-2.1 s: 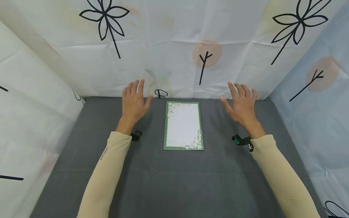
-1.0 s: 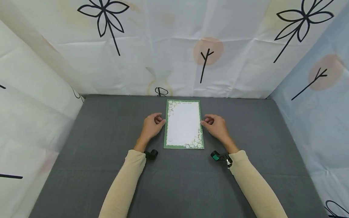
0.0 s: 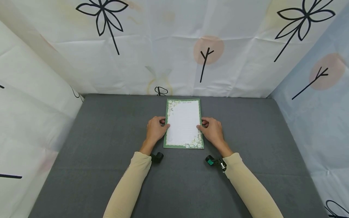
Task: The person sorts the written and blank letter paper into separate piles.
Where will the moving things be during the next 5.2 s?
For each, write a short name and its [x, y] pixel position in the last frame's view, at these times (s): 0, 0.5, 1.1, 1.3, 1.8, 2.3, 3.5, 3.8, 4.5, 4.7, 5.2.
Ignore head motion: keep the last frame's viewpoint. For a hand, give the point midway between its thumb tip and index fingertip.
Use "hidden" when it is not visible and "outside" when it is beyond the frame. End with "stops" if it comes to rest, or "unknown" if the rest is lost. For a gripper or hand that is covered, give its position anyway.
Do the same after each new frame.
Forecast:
green-bordered letter paper: [183, 123] [183, 123] [182, 115] [180, 114] [169, 112] [151, 116] [139, 121] stops
left hand: [167, 122] [166, 121] [162, 117] [160, 116] [148, 113] [131, 115] [120, 120] [119, 120] [125, 117] [134, 116] [152, 118]
right hand: [199, 123] [199, 121] [200, 118] [198, 117] [187, 115] [168, 116] [154, 121] [157, 125] [156, 121] [159, 121] [177, 117]

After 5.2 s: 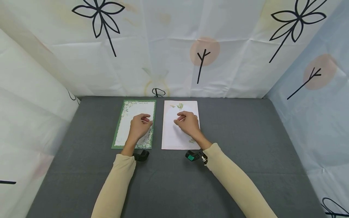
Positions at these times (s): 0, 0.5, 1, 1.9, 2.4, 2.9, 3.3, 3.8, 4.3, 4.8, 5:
pale pink floral letter paper: [181, 124] [181, 124] [181, 124] [183, 124] [183, 124] [184, 122] [189, 118] [201, 115] [215, 115] [222, 119] [225, 119]
left hand: [150, 119] [159, 121] [162, 121] [164, 123] [164, 122] [164, 120] [168, 118] [180, 114] [195, 114] [203, 117] [206, 118]
right hand: [175, 118] [193, 117] [199, 121] [197, 124] [197, 122] [198, 119] [204, 116] [219, 113] [233, 113] [241, 115] [243, 116]

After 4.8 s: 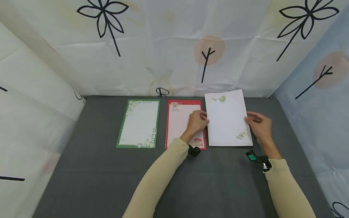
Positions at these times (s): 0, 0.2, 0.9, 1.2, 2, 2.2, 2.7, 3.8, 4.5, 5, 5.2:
left hand: [208, 117] [211, 118] [211, 126] [212, 126] [212, 120] [208, 117] [190, 115] [166, 120] stops
right hand: [247, 115] [249, 116] [250, 121] [250, 123] [249, 123] [248, 122] [234, 120] [203, 123] stops

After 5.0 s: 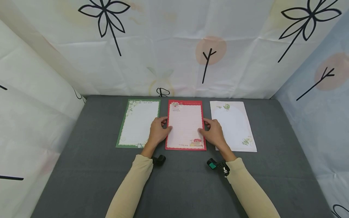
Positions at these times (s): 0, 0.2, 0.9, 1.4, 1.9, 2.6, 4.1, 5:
red-bordered letter paper: [185, 125] [185, 124] [185, 124] [185, 122] [179, 120] [157, 120] [140, 123] [140, 123]
left hand: [169, 122] [168, 122] [169, 120] [168, 118] [160, 117] [136, 118] [121, 120] [121, 119]
right hand: [201, 124] [201, 124] [202, 122] [203, 120] [197, 118] [174, 118] [156, 123] [156, 122]

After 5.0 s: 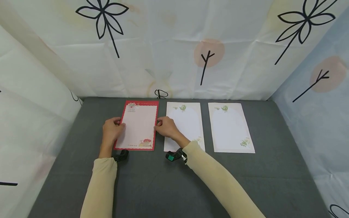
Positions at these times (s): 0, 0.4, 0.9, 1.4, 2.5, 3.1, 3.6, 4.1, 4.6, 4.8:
pale pink floral letter paper: [184, 126] [184, 126] [184, 126] [184, 126] [184, 127] [185, 126] [185, 124] [192, 121] [203, 121] [209, 121]
left hand: [119, 121] [133, 118] [152, 119] [161, 122] [167, 126] [167, 124] [167, 122] [173, 119] [183, 119] [189, 120]
right hand: [154, 124] [161, 121] [175, 118] [193, 119] [200, 126] [200, 124] [201, 122] [210, 119] [223, 118] [227, 118]

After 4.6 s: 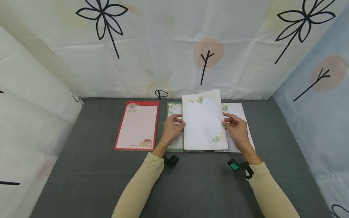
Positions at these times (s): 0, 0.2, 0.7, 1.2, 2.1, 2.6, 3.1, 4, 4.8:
pale pink floral letter paper: [203, 121] [209, 121] [221, 122] [229, 124] [231, 126] stops
left hand: [183, 119] [189, 120] [201, 120] [209, 122] [212, 124] [212, 126] [213, 127] [208, 120] [179, 118]
right hand: [223, 118] [228, 118] [241, 119] [249, 120] [251, 124] [249, 126] [250, 125] [238, 122] [213, 126]

